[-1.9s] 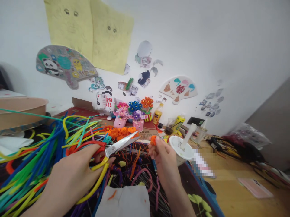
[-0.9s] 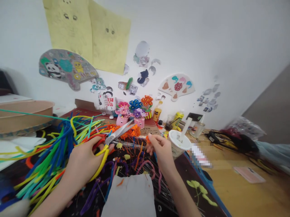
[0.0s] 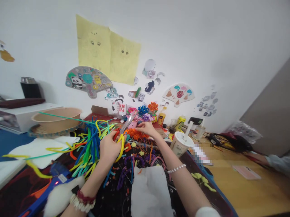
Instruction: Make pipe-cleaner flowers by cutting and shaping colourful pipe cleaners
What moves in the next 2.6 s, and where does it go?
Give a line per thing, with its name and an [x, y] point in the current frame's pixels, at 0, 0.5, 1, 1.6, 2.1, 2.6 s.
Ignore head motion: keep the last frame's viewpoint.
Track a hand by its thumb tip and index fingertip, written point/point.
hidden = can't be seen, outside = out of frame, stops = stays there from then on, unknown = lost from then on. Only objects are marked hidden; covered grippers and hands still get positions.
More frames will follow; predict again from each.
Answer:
right hand: [137, 128]/[137, 126] [140, 137]/[141, 133] [142, 134]/[143, 131] [145, 125]/[145, 128] [147, 125]/[147, 124] [146, 133]/[148, 131]

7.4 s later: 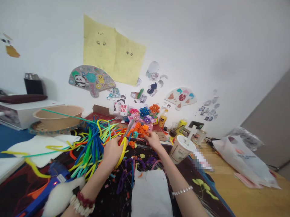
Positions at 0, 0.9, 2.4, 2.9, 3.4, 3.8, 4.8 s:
red and yellow handled scissors: [125, 136] [122, 135] hidden [116, 138] [112, 130] [120, 146] [117, 144]
bunch of orange pipe-cleaner flowers: [141, 129] [150, 126] hidden [162, 131] [163, 129] stops
blue pipe-cleaner flower with stem: hidden hidden hidden [132, 133] [135, 127] [138, 121] [144, 115]
right hand: [143, 134]/[144, 132] [153, 130]/[152, 131] unknown

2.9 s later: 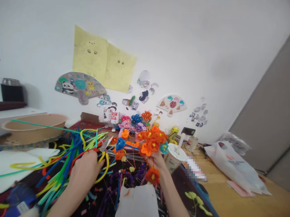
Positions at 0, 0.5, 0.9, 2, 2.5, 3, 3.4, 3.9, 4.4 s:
red and yellow handled scissors: [101, 150] [97, 142] [106, 160] [95, 164] stops
bunch of orange pipe-cleaner flowers: [153, 140] [155, 138] [157, 135] [162, 136] [155, 136] [154, 137] [150, 137] [145, 129] [130, 145]
blue pipe-cleaner flower with stem: [120, 144] [123, 137] [126, 131] [133, 124] [126, 130] [123, 129] [114, 128] [90, 125] [94, 123]
left hand: [101, 159]/[97, 160] [98, 150]/[87, 156] [107, 155]/[103, 158] [146, 144]/[146, 141] [139, 138]/[138, 141] [134, 135]/[135, 140] [126, 132]/[127, 133] [103, 126]/[107, 131] [111, 130]/[109, 129]

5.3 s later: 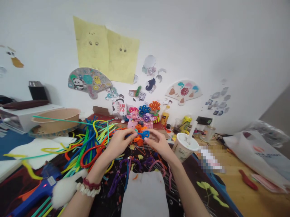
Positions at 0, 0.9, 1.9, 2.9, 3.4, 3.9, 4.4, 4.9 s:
blue pipe-cleaner flower with stem: [145, 134] [143, 135] [141, 134] [136, 140] [141, 136] [143, 135] [140, 137] [137, 144]
left hand: [139, 137]/[138, 135] [136, 133]/[138, 135] [133, 130]/[135, 128] [135, 129]/[134, 127] unknown
right hand: [143, 139]/[142, 133] [149, 131]/[139, 132] [140, 137]/[142, 130] [139, 141]/[135, 135] [143, 137]/[143, 133] [143, 138]/[145, 132] [141, 137]/[139, 131] [138, 139]/[136, 140]

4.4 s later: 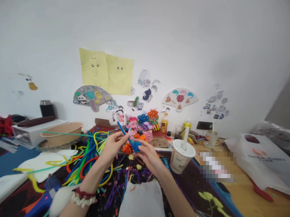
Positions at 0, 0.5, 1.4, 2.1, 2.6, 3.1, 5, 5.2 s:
red and yellow handled scissors: [96, 160] [96, 160] [96, 160] [96, 160] [96, 160] [96, 160] [116, 139] [123, 134]
blue pipe-cleaner flower with stem: [136, 146] [134, 153] [129, 161] [133, 151] [132, 154] [133, 158] [142, 144] [142, 143]
left hand: [131, 136]/[131, 134] [134, 140]/[134, 139] [125, 137]/[128, 137] [121, 135]/[124, 135] [127, 140]/[130, 140] [126, 141]/[127, 140] [114, 145]/[110, 143] [129, 139]/[123, 136]
right hand: [137, 146]/[135, 140] [134, 148]/[133, 149] [128, 155]/[128, 152] [131, 154]/[127, 146] [130, 158]/[125, 146] [135, 150]/[125, 150] [138, 148]/[140, 140] [137, 146]/[140, 141]

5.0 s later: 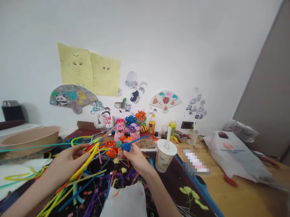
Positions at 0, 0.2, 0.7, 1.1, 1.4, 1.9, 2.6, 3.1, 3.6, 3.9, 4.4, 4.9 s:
red and yellow handled scissors: [96, 145] [104, 139] [110, 149] [114, 155] [115, 157] [116, 157] [116, 158] [116, 158] [117, 158] [116, 159] stops
blue pipe-cleaner flower with stem: [126, 147] [127, 147] [125, 146] [128, 149] [129, 149] [129, 149] [129, 149] [130, 149] [130, 149] [130, 149] [129, 152] [127, 156]
left hand: [94, 151]/[91, 149] [112, 143]/[106, 141] [110, 168]/[110, 142] [113, 163]/[114, 148] [112, 164]/[115, 152] [113, 164]/[115, 154] [114, 166]/[116, 156] [114, 166]/[117, 158] [116, 163]/[118, 156] [115, 165]/[117, 160] [116, 165]/[119, 162] [118, 167]/[119, 161]
right hand: [121, 152]/[125, 143] [121, 150]/[125, 144] [123, 149]/[122, 148] [125, 149]/[124, 148] [126, 149]/[126, 147] [126, 149]/[126, 148] [127, 148]/[126, 147] [127, 148]/[127, 147] [128, 148]/[125, 147] [128, 149]/[125, 147] [132, 143]/[130, 145] [131, 146]/[130, 151]

